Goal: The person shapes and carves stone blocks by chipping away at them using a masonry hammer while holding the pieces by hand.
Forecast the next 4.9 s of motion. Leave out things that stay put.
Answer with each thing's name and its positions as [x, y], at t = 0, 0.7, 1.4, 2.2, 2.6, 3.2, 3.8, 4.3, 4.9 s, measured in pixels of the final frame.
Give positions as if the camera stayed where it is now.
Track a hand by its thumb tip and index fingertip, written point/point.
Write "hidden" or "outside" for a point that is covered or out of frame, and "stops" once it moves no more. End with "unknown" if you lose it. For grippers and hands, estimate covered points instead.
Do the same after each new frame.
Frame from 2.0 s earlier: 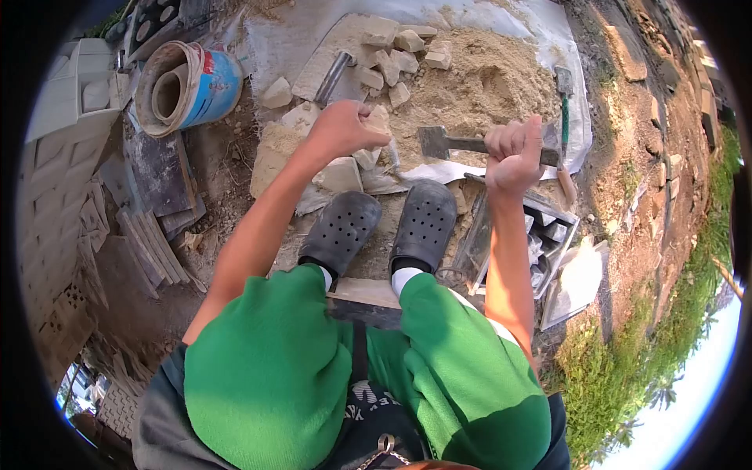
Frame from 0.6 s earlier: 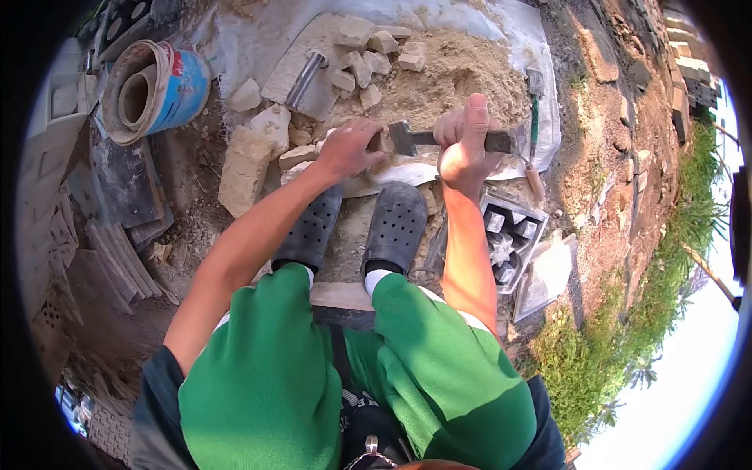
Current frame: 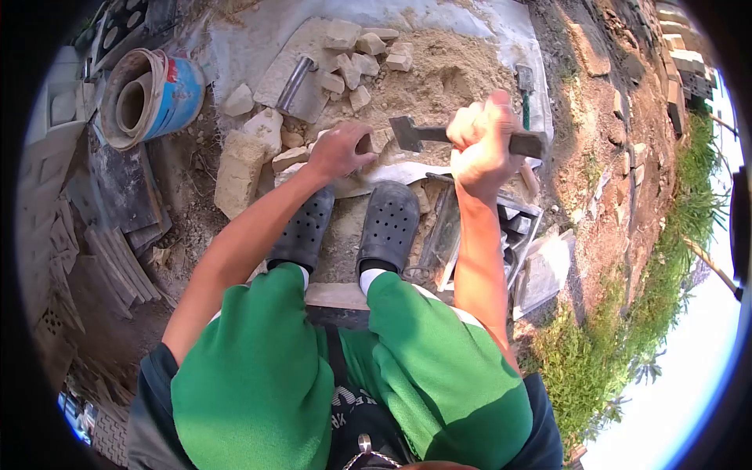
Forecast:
masonry hammer with flat blade: [449, 135] [480, 134] [443, 133] [426, 128] [433, 132] [443, 133] [471, 136] [471, 135] [470, 142]
beige stone block: [369, 143] [339, 127] [329, 120] [323, 114] stops
left hand: [373, 156]/[369, 131] [348, 142]/[340, 116] [335, 127]/[335, 104] [378, 141]/[374, 134] [380, 142]/[371, 135] [379, 143]/[370, 138] [373, 139]/[371, 134] [372, 137]/[370, 132] [363, 129]/[364, 123]
right hand: [499, 94]/[478, 143] [570, 114]/[533, 159] [476, 99]/[466, 142] [447, 97]/[442, 132] [453, 105]/[439, 135] [475, 106]/[465, 142] [515, 102]/[493, 146] [515, 100]/[499, 147] [520, 107]/[496, 160]

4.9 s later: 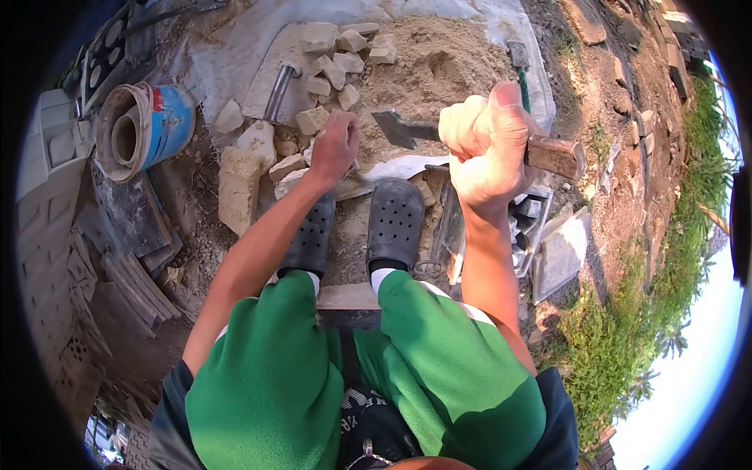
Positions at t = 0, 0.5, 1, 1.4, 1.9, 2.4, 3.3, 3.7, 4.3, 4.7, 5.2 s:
masonry hammer with flat blade: [447, 134] [451, 135] [468, 127] [412, 126] [418, 128] [429, 133] [414, 117] [420, 121] [423, 108] [418, 116] [400, 93]
left hand: [354, 129]/[354, 123] [356, 131]/[357, 122] [367, 143]/[367, 130] [359, 138]/[360, 127] [356, 136]/[359, 125] [357, 133]/[358, 125] [365, 144]/[365, 137] [364, 139]/[363, 132] [371, 141]/[368, 136] [367, 134]/[362, 130] [363, 132]/[363, 128]
right hand: [496, 88]/[480, 150] [517, 106]/[491, 159] [540, 89]/[518, 147] [445, 82]/[440, 130] [449, 82]/[447, 129] [473, 89]/[464, 143] [438, 75]/[433, 114] [445, 82]/[438, 120] [444, 63]/[443, 107] [434, 77]/[430, 114] [404, 53]/[404, 90]

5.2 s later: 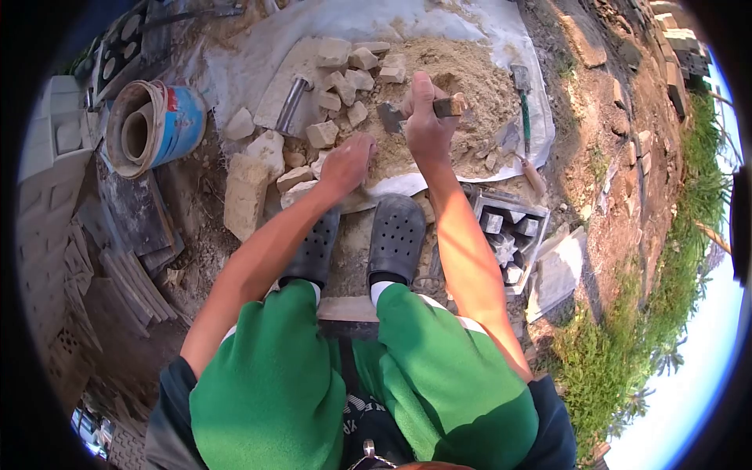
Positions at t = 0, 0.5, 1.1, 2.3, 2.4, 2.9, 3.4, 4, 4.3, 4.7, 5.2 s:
masonry hammer with flat blade: [411, 113] [412, 147] [425, 152] [414, 155] [425, 163] [510, 148] [522, 155] [570, 180] [574, 198] [569, 198] [560, 186]
small flat stone fragment: hidden hidden hidden hidden hidden hidden hidden [499, 157] [508, 155] [507, 154] [470, 141]
left hand: [371, 148]/[371, 144] [369, 144]/[370, 134] [376, 175]/[372, 163] [361, 160]/[358, 150] [361, 160]/[359, 152] [368, 161]/[368, 142] [382, 160]/[386, 140] [477, 162]/[487, 154] [495, 164]/[498, 156] [495, 163]/[502, 159] [468, 154]/[465, 137]
right hand: [417, 75]/[415, 110] [428, 111]/[424, 149] [442, 119]/[441, 156] [448, 123]/[447, 164] [476, 131]/[472, 178] [588, 122]/[570, 170] [574, 131]/[559, 168] [628, 188]/[605, 210] [627, 207]/[602, 224] [626, 209]/[600, 226] [611, 185]/[588, 207]

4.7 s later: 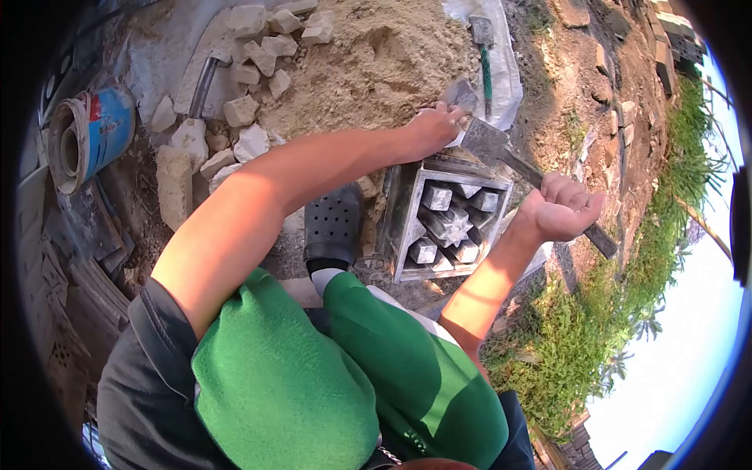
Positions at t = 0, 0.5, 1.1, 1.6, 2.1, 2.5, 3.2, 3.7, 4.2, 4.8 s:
masonry hammer with flat blade: [532, 176] [518, 162] [308, 128] [289, 131] [317, 119] [316, 126] [314, 123] [317, 127] [310, 126] [301, 122]
small flat stone fragment: [461, 117] [407, 104] [278, 122] [278, 124] [284, 124] stops
left hand: [446, 127]/[455, 122] [405, 120]/[404, 100] [281, 127]/[279, 111] [283, 137]/[279, 116] [287, 134]/[284, 114] [292, 134]/[288, 115] [289, 134]/[287, 129] stops
right hand: [607, 197]/[572, 214] [589, 166]/[555, 192] [335, 78]/[340, 128] [307, 83]/[313, 127] [337, 75]/[331, 120] [336, 90]/[328, 128] [329, 65]/[328, 124] [351, 74]/[353, 140] [347, 71]/[346, 131] [312, 76]/[315, 119]

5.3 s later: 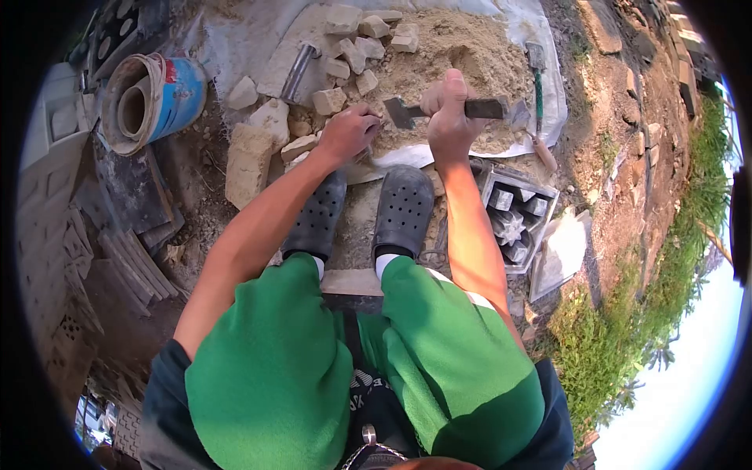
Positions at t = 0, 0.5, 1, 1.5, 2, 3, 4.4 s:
masonry hammer with flat blade: [431, 110] [445, 112] [451, 114] [451, 116] [439, 115] [422, 113] [446, 114]
right hand: [453, 76]/[438, 110] [475, 71]/[464, 115] [488, 78]/[471, 115] [485, 78]/[472, 122] [465, 81]/[456, 119] [442, 74]/[427, 104] [473, 79]/[463, 114]

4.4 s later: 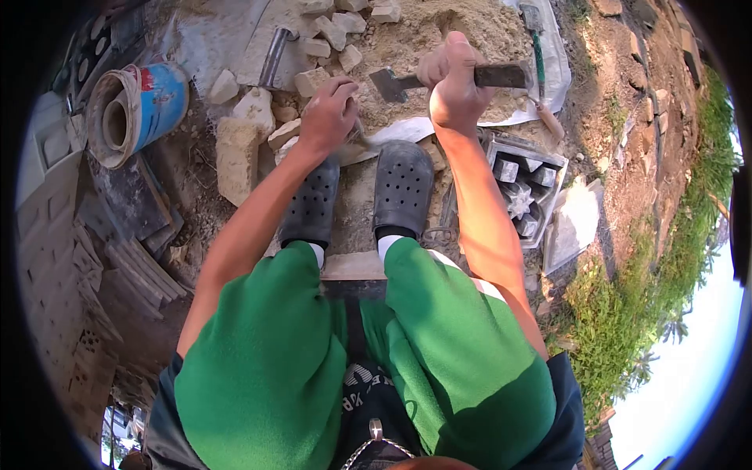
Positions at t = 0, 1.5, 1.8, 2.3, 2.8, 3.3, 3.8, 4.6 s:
masonry hammer with flat blade: [429, 80] [445, 86] [415, 89] [423, 90] [435, 93] [431, 96] [426, 96] [428, 91]
left hand: [358, 102]/[358, 90] [368, 106]/[363, 102] [364, 107]/[360, 103] [367, 104]/[363, 100] [366, 105]/[363, 100] [365, 108]/[364, 98] [354, 111]/[355, 102] [360, 111]/[358, 107]
right hand: [455, 38]/[448, 78] [466, 46]/[458, 95] [419, 52]/[417, 84] [443, 50]/[431, 89] [451, 54]/[449, 99] [453, 56]/[443, 105] [441, 66]/[439, 104] [466, 55]/[459, 105]

